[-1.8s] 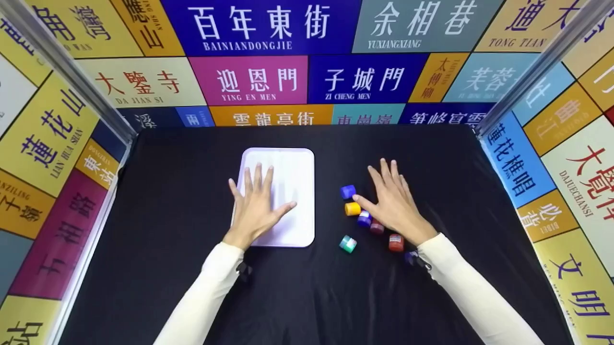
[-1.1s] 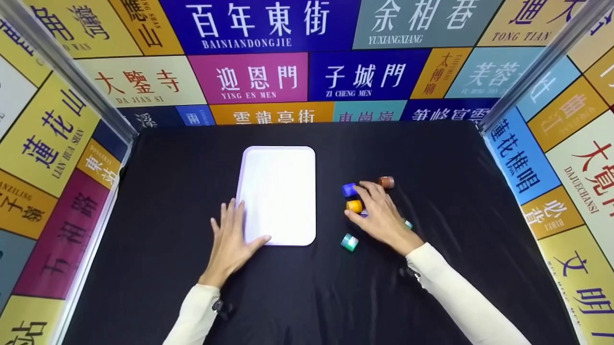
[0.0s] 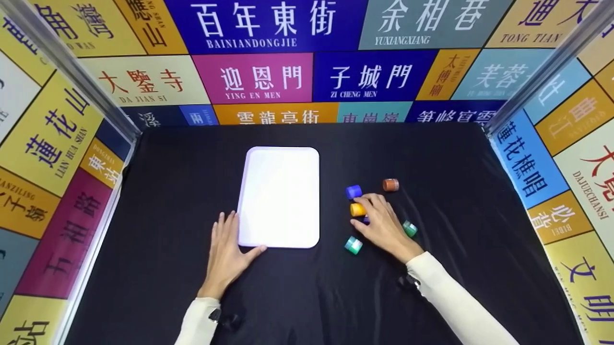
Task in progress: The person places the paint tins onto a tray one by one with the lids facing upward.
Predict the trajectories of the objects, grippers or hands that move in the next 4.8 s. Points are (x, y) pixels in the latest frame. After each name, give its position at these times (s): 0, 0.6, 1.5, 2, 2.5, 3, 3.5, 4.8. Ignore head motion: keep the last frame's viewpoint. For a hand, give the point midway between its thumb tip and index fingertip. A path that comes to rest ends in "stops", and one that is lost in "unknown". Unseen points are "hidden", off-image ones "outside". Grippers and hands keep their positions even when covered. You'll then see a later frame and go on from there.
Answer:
yellow paint tin: (357, 209) (357, 210) (342, 203) (319, 206) (301, 212) (286, 220) (270, 226) (267, 228)
right hand: (359, 206) (360, 205) (345, 200) (322, 204) (303, 209) (289, 218) (274, 223) (296, 209)

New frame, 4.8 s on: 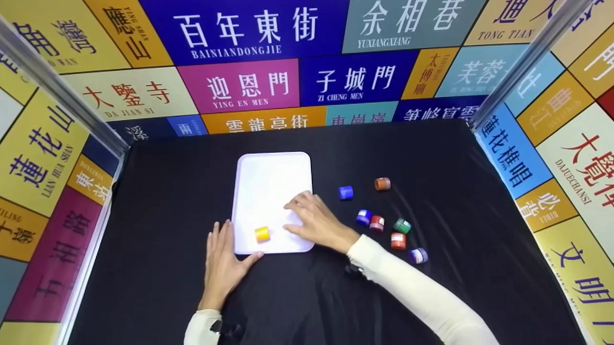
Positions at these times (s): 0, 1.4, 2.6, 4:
blue paint tin: (345, 193) (345, 193) (346, 194) (327, 204)
right hand: (290, 213) (346, 189) (350, 189) (332, 199)

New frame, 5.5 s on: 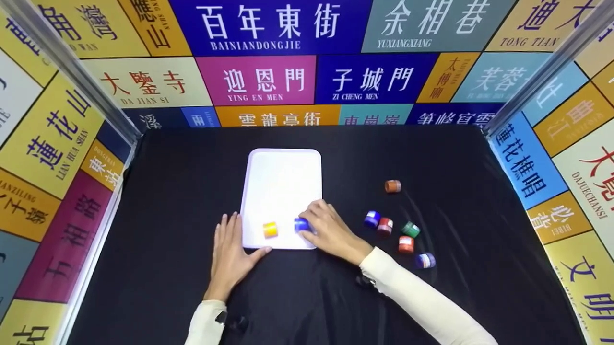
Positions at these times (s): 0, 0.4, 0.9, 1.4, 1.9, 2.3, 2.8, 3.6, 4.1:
right hand: (306, 220) (300, 220) (297, 217) (299, 218) (276, 226) (272, 227) (275, 221) (312, 205) (343, 196)

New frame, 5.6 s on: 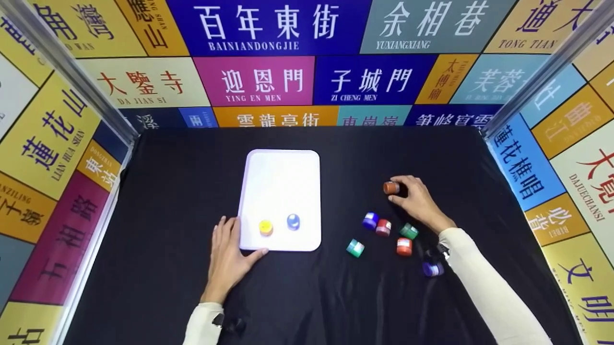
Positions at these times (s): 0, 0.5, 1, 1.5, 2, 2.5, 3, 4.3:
brown paint tin: (391, 188) (392, 187) (384, 186) (359, 183) (342, 186) (326, 189) (305, 196) (284, 200)
right hand: (396, 184) (398, 184) (390, 184) (365, 181) (347, 183) (331, 186) (310, 195) (289, 199)

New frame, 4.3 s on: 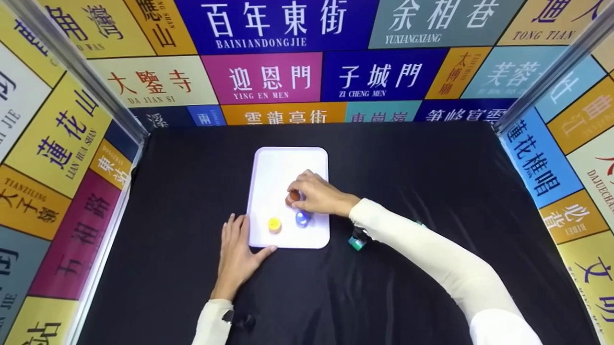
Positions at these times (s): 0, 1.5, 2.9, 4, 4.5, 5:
light green paint tin: (357, 242) (357, 242) (358, 241) (358, 242) (355, 239) (349, 227)
right hand: (297, 196) (330, 200) (361, 233) (359, 237) (357, 236) (350, 224)

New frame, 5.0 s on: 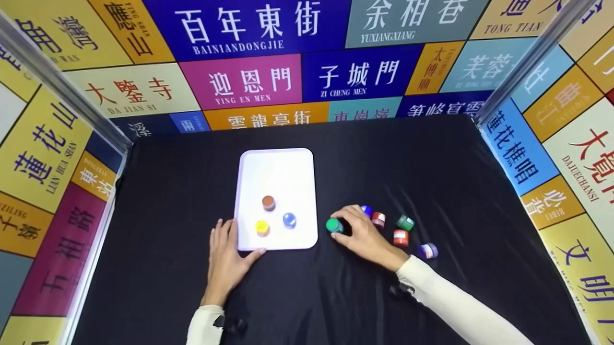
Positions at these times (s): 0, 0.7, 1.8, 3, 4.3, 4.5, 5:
light green paint tin: (334, 225) (317, 211) (296, 204) stops
right hand: (337, 222) (321, 209) (300, 201) (303, 199) (362, 210) stops

